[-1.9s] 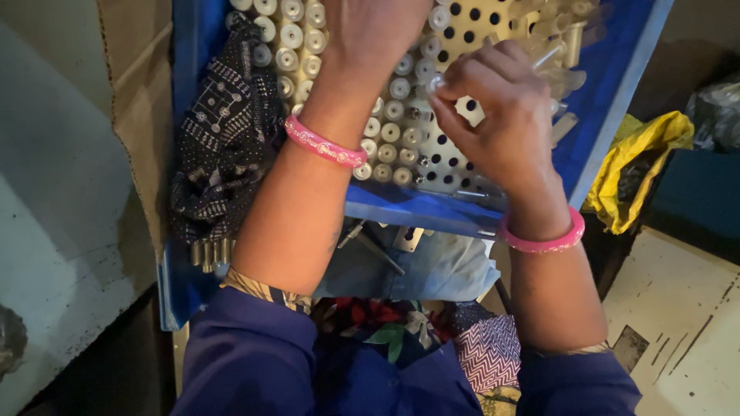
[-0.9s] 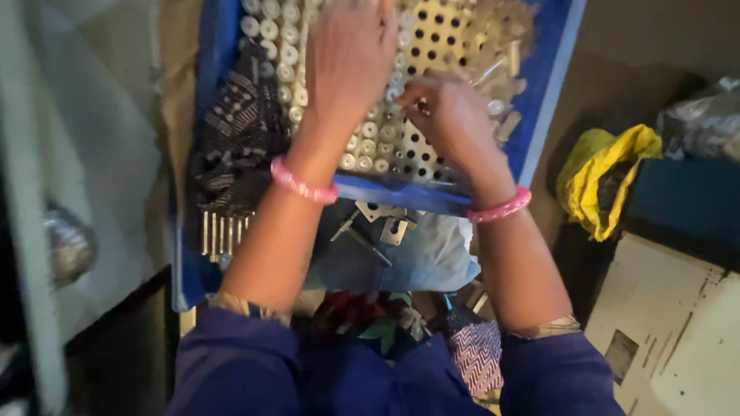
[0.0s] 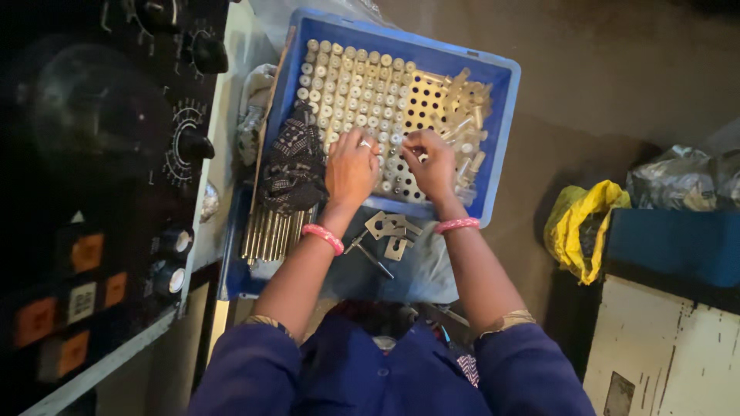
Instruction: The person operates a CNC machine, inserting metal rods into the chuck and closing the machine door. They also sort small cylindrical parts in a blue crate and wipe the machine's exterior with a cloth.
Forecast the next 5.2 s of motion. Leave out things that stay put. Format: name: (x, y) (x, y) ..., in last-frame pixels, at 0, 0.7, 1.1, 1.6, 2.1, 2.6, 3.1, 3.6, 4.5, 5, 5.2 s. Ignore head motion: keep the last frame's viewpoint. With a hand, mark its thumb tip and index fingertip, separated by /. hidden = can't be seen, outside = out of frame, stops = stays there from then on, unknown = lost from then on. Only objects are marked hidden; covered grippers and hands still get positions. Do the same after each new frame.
left hand: (372, 155)/(373, 149) (375, 154)/(374, 145) (374, 156)/(374, 150) (375, 154)/(374, 147) (372, 154)/(373, 148) (373, 152)/(371, 147) (369, 150)/(370, 149) (391, 166)/(399, 143) (390, 187)/(387, 169) (391, 200)/(378, 182) (392, 196)/(378, 181)
right hand: (402, 147)/(407, 141) (391, 164)/(393, 148) (383, 158)/(392, 119) (392, 128)/(396, 109) (375, 139)/(395, 91) (376, 141)/(396, 92) (390, 178)/(405, 140) (409, 191)/(414, 180) (410, 193)/(415, 191) stops

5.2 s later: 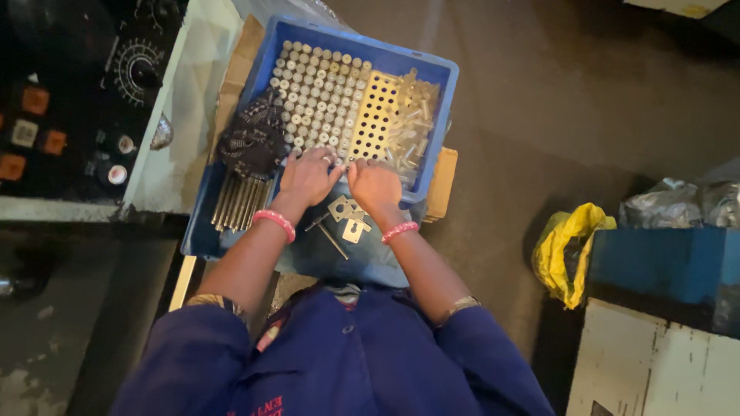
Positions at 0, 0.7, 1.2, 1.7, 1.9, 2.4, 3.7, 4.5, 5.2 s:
dark gray sliding machine door: (52, 312) (52, 312) (52, 312) outside outside outside outside outside outside
left hand: (340, 169)/(333, 159) (157, 242)/(135, 222) outside outside outside (28, 218)/(7, 227) outside outside outside
right hand: (350, 166)/(359, 170) (338, 185)/(357, 175) (356, 187)/(361, 172) (356, 187)/(363, 171) (325, 178)/(335, 166) (68, 258)/(39, 253) outside outside outside

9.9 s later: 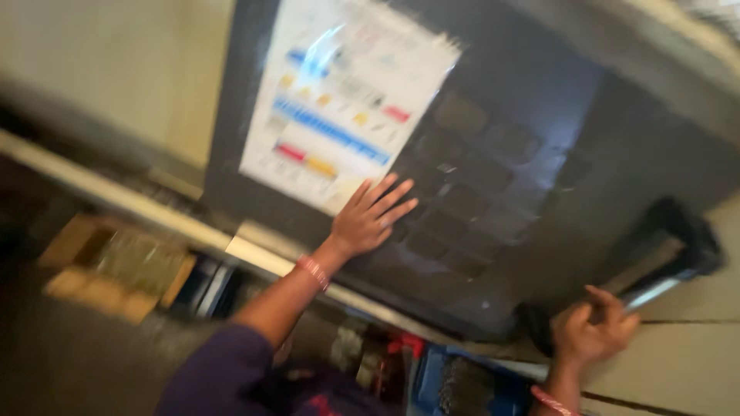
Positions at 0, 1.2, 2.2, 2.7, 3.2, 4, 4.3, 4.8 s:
dark gray sliding machine door: (442, 150) (437, 155) (455, 192) (456, 193) (445, 158) (438, 147) stops
left hand: (388, 221)/(415, 200) (391, 233)/(410, 204) (389, 256)/(410, 241) (334, 137)/(343, 103) (341, 145)/(362, 122) (333, 138)/(360, 121) (332, 140)/(357, 122) (332, 139)/(351, 126)
right hand: (590, 309)/(591, 291) (586, 308)/(588, 295) (592, 321)/(593, 313) (590, 317)/(589, 311) (582, 311)/(584, 300) (575, 308)/(582, 292) stops

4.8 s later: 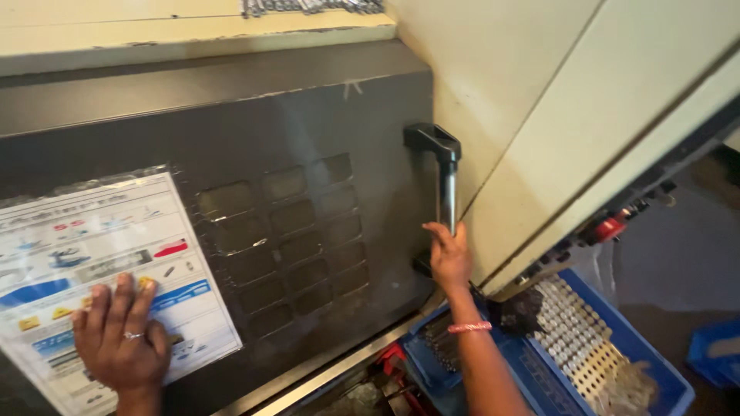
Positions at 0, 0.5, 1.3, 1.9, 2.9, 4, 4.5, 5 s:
left hand: (146, 313)/(151, 288) (142, 317)/(152, 289) (147, 323)/(149, 292) (147, 329)/(150, 296) (155, 327)/(147, 297) (259, 327)/(232, 303) (258, 288)/(250, 257) (259, 292)/(254, 263)
right hand: (435, 235)/(429, 225) (433, 237)/(427, 227) (430, 251)/(424, 241) (430, 256)/(423, 246) (431, 252)/(427, 241) stops

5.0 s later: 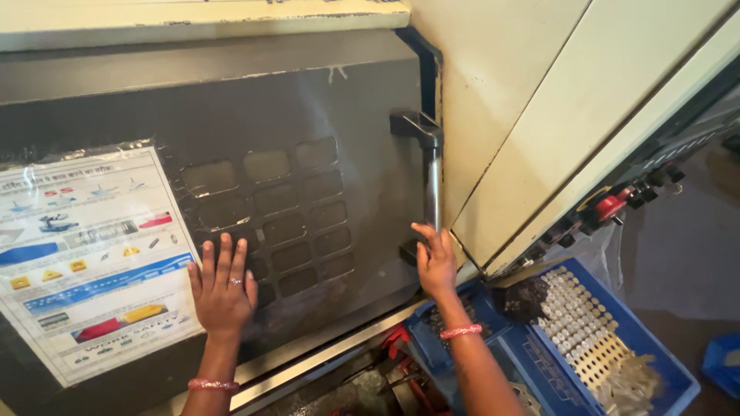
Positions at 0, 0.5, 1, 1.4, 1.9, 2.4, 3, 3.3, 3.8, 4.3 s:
dark gray sliding machine door: (223, 211) (218, 210) (213, 207) (205, 207) (161, 221) (69, 262) outside outside outside outside
left hand: (247, 271)/(241, 242) (282, 276)/(269, 243) (422, 231)/(416, 215) (435, 235)/(428, 232) (376, 266)/(369, 250) (313, 297)/(304, 287) (137, 358)/(114, 354) (55, 383)/(29, 387) (211, 307)/(205, 278) (214, 240)/(218, 239)
right hand: (420, 244)/(417, 224) (416, 252)/(416, 227) (418, 257)/(422, 241) (418, 267)/(420, 240) (516, 269)/(523, 265) (518, 266)/(522, 265) (521, 263)/(533, 266) (522, 264)/(537, 263) (542, 283)/(539, 276) (547, 281)/(550, 288)

